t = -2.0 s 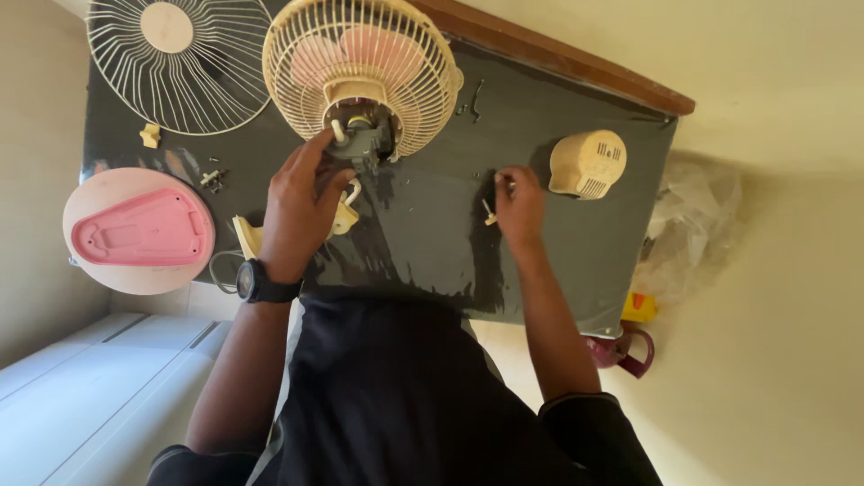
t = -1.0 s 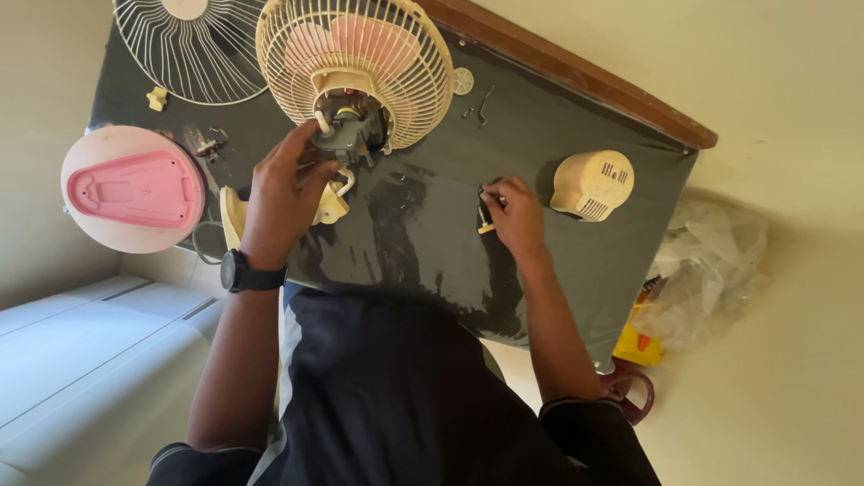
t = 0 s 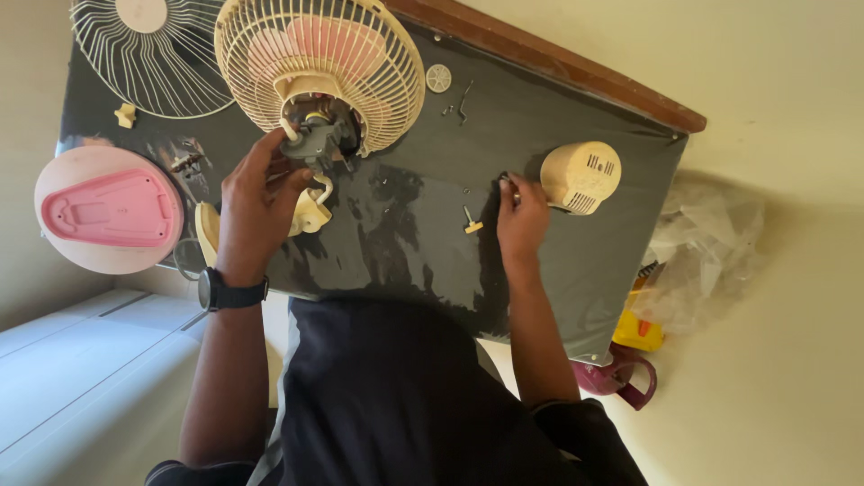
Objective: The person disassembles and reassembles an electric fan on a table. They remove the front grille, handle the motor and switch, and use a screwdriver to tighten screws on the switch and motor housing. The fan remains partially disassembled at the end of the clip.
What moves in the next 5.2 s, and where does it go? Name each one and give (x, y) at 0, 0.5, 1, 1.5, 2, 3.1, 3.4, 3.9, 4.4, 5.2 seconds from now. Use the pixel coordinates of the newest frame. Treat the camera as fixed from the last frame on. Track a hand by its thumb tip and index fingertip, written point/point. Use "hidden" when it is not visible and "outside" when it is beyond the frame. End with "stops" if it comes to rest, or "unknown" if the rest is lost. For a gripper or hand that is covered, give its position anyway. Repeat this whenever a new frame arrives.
cream table fan with pink blades: (320, 97) (314, 98) (312, 103) (314, 108) (312, 103) (315, 109) (315, 113) (319, 121) (334, 143) (351, 160)
small screwdriver: (516, 198) (498, 234) (473, 233) (453, 236) (473, 184) (481, 183) (451, 200) (408, 211) (395, 244) (402, 236)
tiny metal screw: (383, 181) (383, 181) (383, 181) (378, 191) (451, 174) (460, 154) stops
left hand: (310, 175)/(284, 129) (304, 174)/(281, 129) (305, 172)/(282, 128) (307, 178)/(284, 134) (306, 178)/(281, 134) (309, 183)/(286, 142) (307, 185)/(284, 144) (320, 195)/(294, 159) (334, 217)/(311, 179) (298, 254)/(279, 217)
right hand: (504, 184)/(510, 177) (481, 218)/(489, 213) (455, 226)/(463, 211) (386, 196)/(379, 186) (451, 176)/(460, 174) (470, 174)/(476, 164) (433, 190)/(441, 176) (371, 202)/(373, 185) (361, 209)/(363, 191) (368, 217)/(371, 207)

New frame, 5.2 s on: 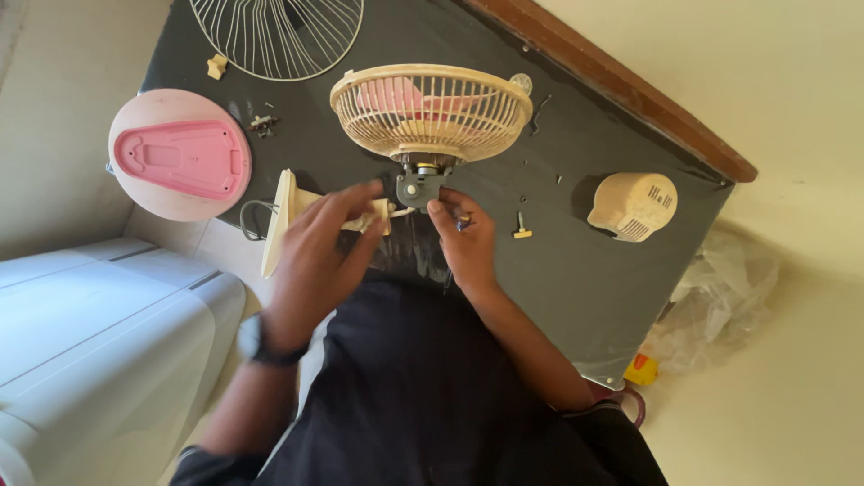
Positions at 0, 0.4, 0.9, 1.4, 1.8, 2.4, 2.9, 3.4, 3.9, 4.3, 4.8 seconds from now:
cream table fan with pink blades: (427, 146) (419, 148) (421, 146) (424, 147) (430, 145) (434, 116) (438, 99) (445, 126) (417, 119) (403, 145) (402, 148)
small screwdriver: (460, 229) (458, 226) (462, 226) (465, 224) (467, 222) (509, 189) (541, 138) (552, 136) (518, 144) (565, 157) (555, 138)
left hand: (380, 227)/(372, 188) (375, 375)/(386, 350) (398, 382)/(412, 364) (378, 328)/(383, 311) (402, 193)/(405, 177) (402, 166)/(391, 156) (394, 134)/(386, 127) (382, 120)/(380, 128) (386, 128)/(369, 131) (381, 132)/(369, 139) (382, 130)/(369, 139)
right hand: (433, 205)/(434, 195) (429, 206)/(431, 192) (433, 205)/(435, 193) (437, 204)/(437, 192) (440, 205)/(441, 192) (479, 164)/(491, 167) (505, 129)/(531, 101) (505, 120)/(529, 110) (495, 125)/(499, 114) (546, 148)/(552, 134) (535, 133)/(546, 110)

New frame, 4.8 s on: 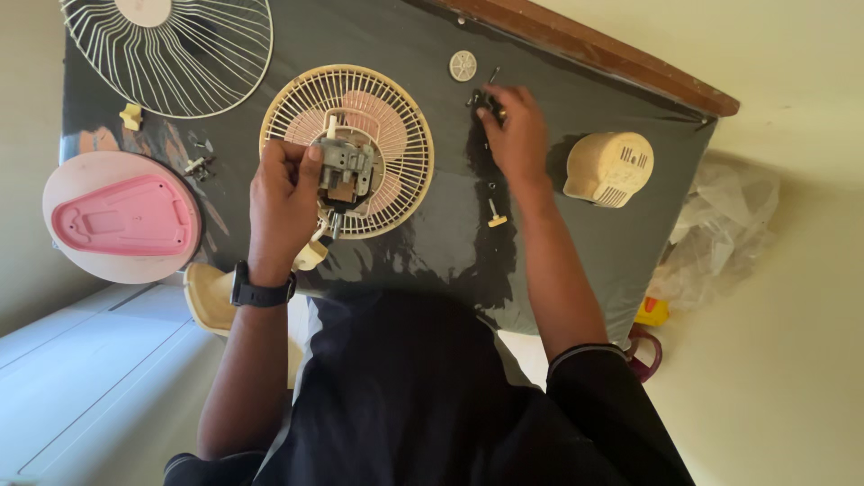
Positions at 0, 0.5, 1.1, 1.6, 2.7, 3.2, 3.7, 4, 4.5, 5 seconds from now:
small screwdriver: (501, 115) (508, 109) (519, 166) (508, 123) (507, 226) (487, 263) (489, 271) (494, 269) (497, 262) (497, 260)
bent metal link arm: (491, 81) (506, 88) (464, 156) (436, 225) (465, 239) (473, 244) (482, 256) (488, 250) (473, 235) (456, 207)
round white plastic cam wheel: (463, 65) (463, 65) (463, 65) (463, 65) (471, 211) (456, 244) (461, 253) (467, 251) (467, 247) (459, 248)
left hand: (316, 149)/(307, 160) (302, 164)/(293, 166) (400, 209)/(394, 180) (419, 216)/(422, 207) (428, 242)/(434, 234) (443, 258)/(447, 248) (448, 264)/(451, 252) (453, 260)/(456, 248) (439, 245)/(451, 236) (423, 232)/(434, 221)
right hand: (480, 114)/(486, 88) (498, 102)/(494, 93) (481, 178)/(505, 161) (479, 127)/(479, 115) (464, 228)/(470, 188) (457, 258)/(451, 225) (456, 265)/(455, 232) (464, 263)/(460, 233) (468, 248)/(461, 236) (464, 255)/(469, 227)

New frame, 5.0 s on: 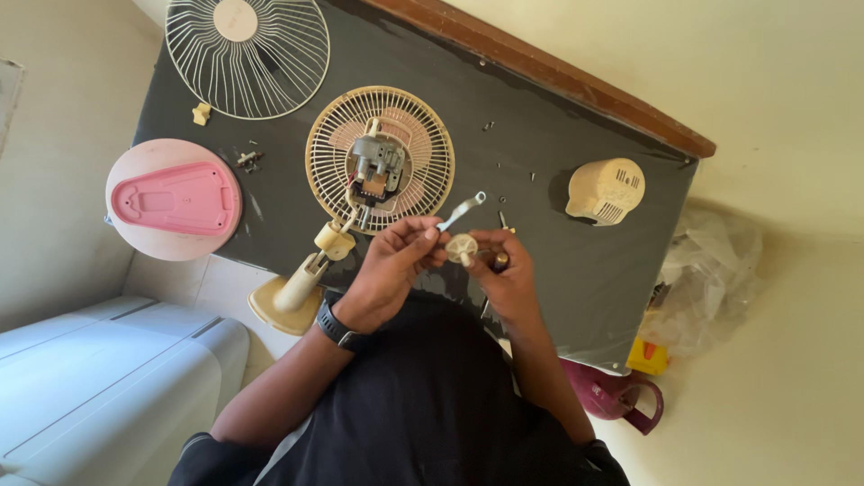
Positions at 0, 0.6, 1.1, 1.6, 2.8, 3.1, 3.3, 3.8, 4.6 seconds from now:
bent metal link arm: (462, 211) (474, 221) (475, 257) (451, 277) (438, 285) hidden hidden hidden (434, 262)
round white plastic cam wheel: (462, 248) (469, 245) (463, 243) (459, 248) (462, 249) (457, 241) (458, 242) (457, 234) (447, 227)
left hand: (429, 232)/(440, 224) (438, 240)/(447, 235) (440, 243)/(452, 241) (449, 252)/(456, 239) (453, 259)/(455, 228) (448, 251)/(449, 222) (447, 251)/(448, 237) (447, 246)/(445, 237) (442, 236)/(438, 228)
right hand: (466, 257)/(472, 232) (473, 255)/(483, 237) (466, 258)/(481, 235) (462, 257)/(475, 238) (467, 257)/(484, 242) (465, 254)/(477, 238) (465, 252)/(476, 237) (466, 245)/(479, 226) (456, 237)/(462, 228)

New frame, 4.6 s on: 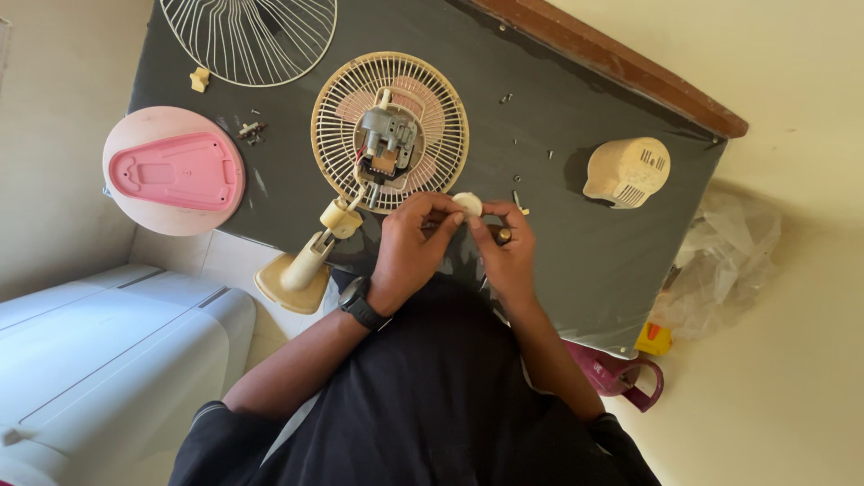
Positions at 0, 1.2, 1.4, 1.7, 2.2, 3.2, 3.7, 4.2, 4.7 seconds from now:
bent metal link arm: (451, 243) (442, 236) (443, 232) (451, 233) (461, 234) hidden hidden hidden (474, 246)
round white plastic cam wheel: (466, 207) (483, 211) (480, 209) (479, 210) (469, 215) (462, 217) stops
left hand: (460, 216)/(456, 208) (440, 210)/(445, 203) (443, 213)/(451, 201) (436, 211)/(439, 203) (453, 225)/(455, 218) stops
right hand: (473, 218)/(479, 208) (487, 213)/(495, 213) (482, 213)/(491, 213) (484, 211)/(489, 211) (476, 216)/(479, 213) (473, 220)/(473, 222) (476, 219)/(473, 217) (475, 222)/(476, 218) (464, 240)/(470, 215)

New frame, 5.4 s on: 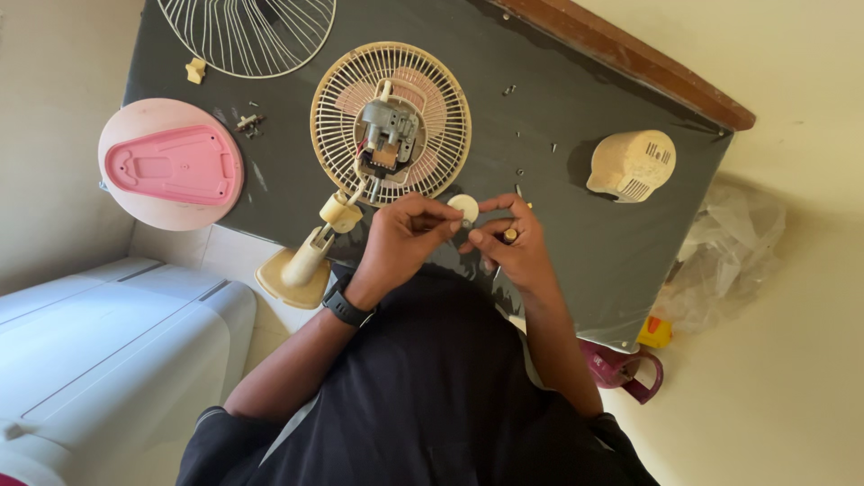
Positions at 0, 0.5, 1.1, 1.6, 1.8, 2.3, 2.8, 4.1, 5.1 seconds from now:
small screwdriver: (508, 239) (509, 235) (496, 238) (462, 235) (455, 222) (426, 192) (415, 226) (397, 241) (461, 232)
bent metal link arm: (474, 240) (474, 237) (457, 241) (410, 242) (400, 226) (377, 188) (358, 239) (352, 249) (423, 221)
round white plastic cam wheel: (462, 209) (460, 209) (444, 216) (376, 241) (368, 235) (350, 197) (325, 238) (349, 271) (396, 235)
left hand: (454, 226)/(453, 215) (454, 225)/(460, 211) (443, 233)/(440, 225) (382, 255)/(354, 225) (368, 247)/(361, 228) (343, 210)/(342, 194) (329, 249)/(317, 229) (345, 275)/(345, 256) (391, 240)/(391, 225)
right hand: (473, 233)/(480, 209) (477, 226)/(480, 227) (459, 244)/(461, 232) (430, 236)/(422, 225) (422, 218)/(417, 209) (393, 188)/(392, 178) (378, 234)/(377, 223) (364, 247)/(371, 239) (431, 220)/(433, 224)

